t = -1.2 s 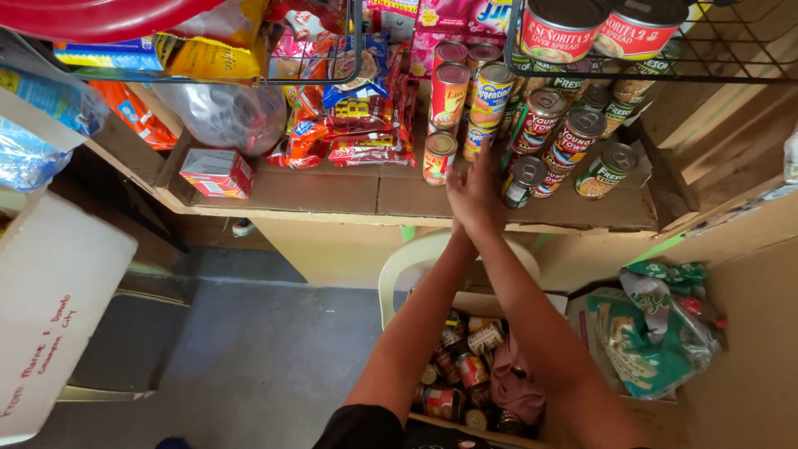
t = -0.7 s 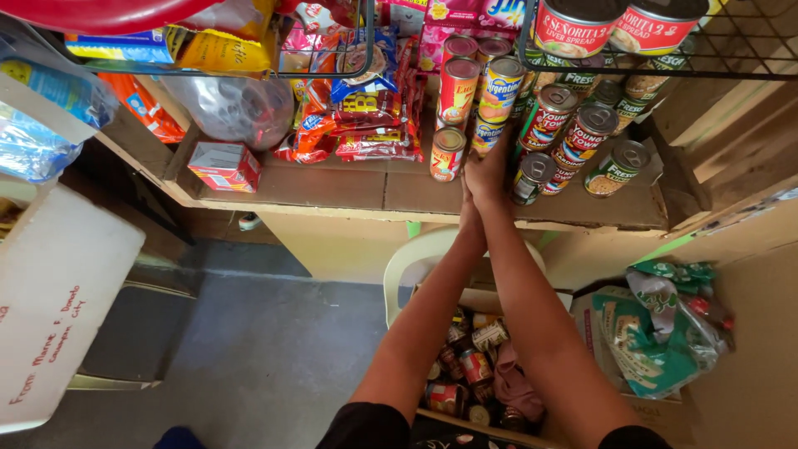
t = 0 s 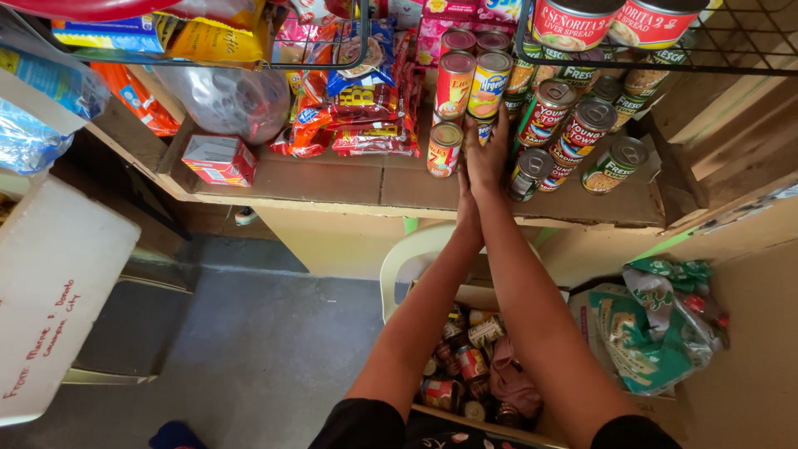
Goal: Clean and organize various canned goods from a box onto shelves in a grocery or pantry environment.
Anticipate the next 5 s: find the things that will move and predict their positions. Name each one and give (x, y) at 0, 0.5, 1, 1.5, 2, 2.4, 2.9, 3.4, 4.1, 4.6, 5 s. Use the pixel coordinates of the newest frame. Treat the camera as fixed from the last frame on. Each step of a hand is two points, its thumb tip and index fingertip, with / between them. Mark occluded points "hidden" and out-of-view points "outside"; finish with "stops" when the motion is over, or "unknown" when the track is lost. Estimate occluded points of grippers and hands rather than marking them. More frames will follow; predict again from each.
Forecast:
yellow and blue Argentina can: (481, 128) (483, 127) (483, 126) (481, 128) (478, 130) (481, 127) (477, 129) (476, 126) (475, 125) (474, 129) (479, 155)
yellow and blue Argentina can: (489, 86) (491, 85) (489, 83) (487, 86) (486, 88) (486, 85) (483, 87) (482, 85) (480, 83) (482, 86) (483, 125)
left hand: (500, 202)/(503, 171) (499, 201)/(501, 171) (498, 201)/(499, 170) (495, 202)/(496, 169) (495, 200)/(494, 167) (495, 201)/(494, 170) (491, 201)/(491, 170) (492, 198)/(492, 166) (492, 200)/(494, 170) (490, 200)/(490, 175) (488, 278)/(494, 249)
right hand: (471, 119)/(500, 98) (472, 117)/(499, 100) (475, 115)/(498, 98) (474, 116)/(499, 102) (476, 118)/(498, 103) (468, 117)/(494, 101) (467, 118)/(493, 101) (471, 116)/(485, 102) (465, 118)/(494, 96) (462, 128)/(499, 106) (503, 302)/(507, 282)

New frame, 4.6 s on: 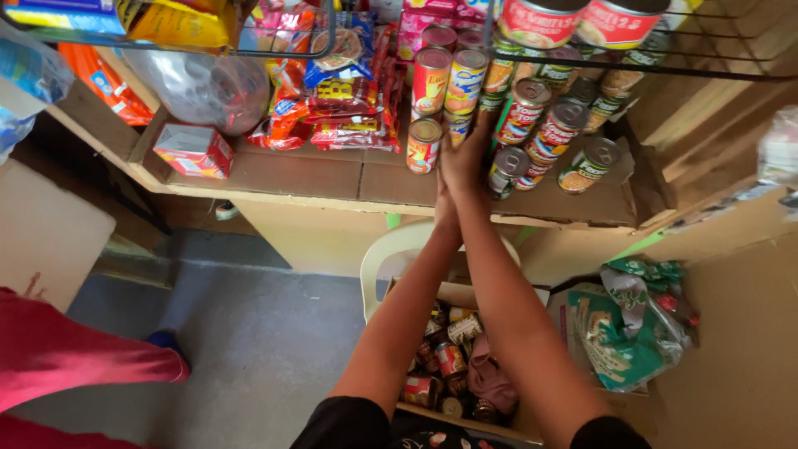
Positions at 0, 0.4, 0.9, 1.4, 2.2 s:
yellow and blue Argentina can: (458, 126) (461, 151) hidden hidden hidden
yellow and blue Argentina can: (465, 82) (464, 122) hidden hidden hidden
pink cloth: (490, 377) (490, 377) (490, 373) (480, 405) (512, 400)
left hand: (475, 197)/(475, 172) (469, 275)/(475, 245) (455, 406)/(461, 394) (455, 394)/(460, 385) (525, 387)/(526, 353)
right hand: (445, 125)/(482, 103) (482, 299)/(487, 278) (480, 419)/(471, 396) (475, 422)/(481, 414) (511, 414)/(523, 390)

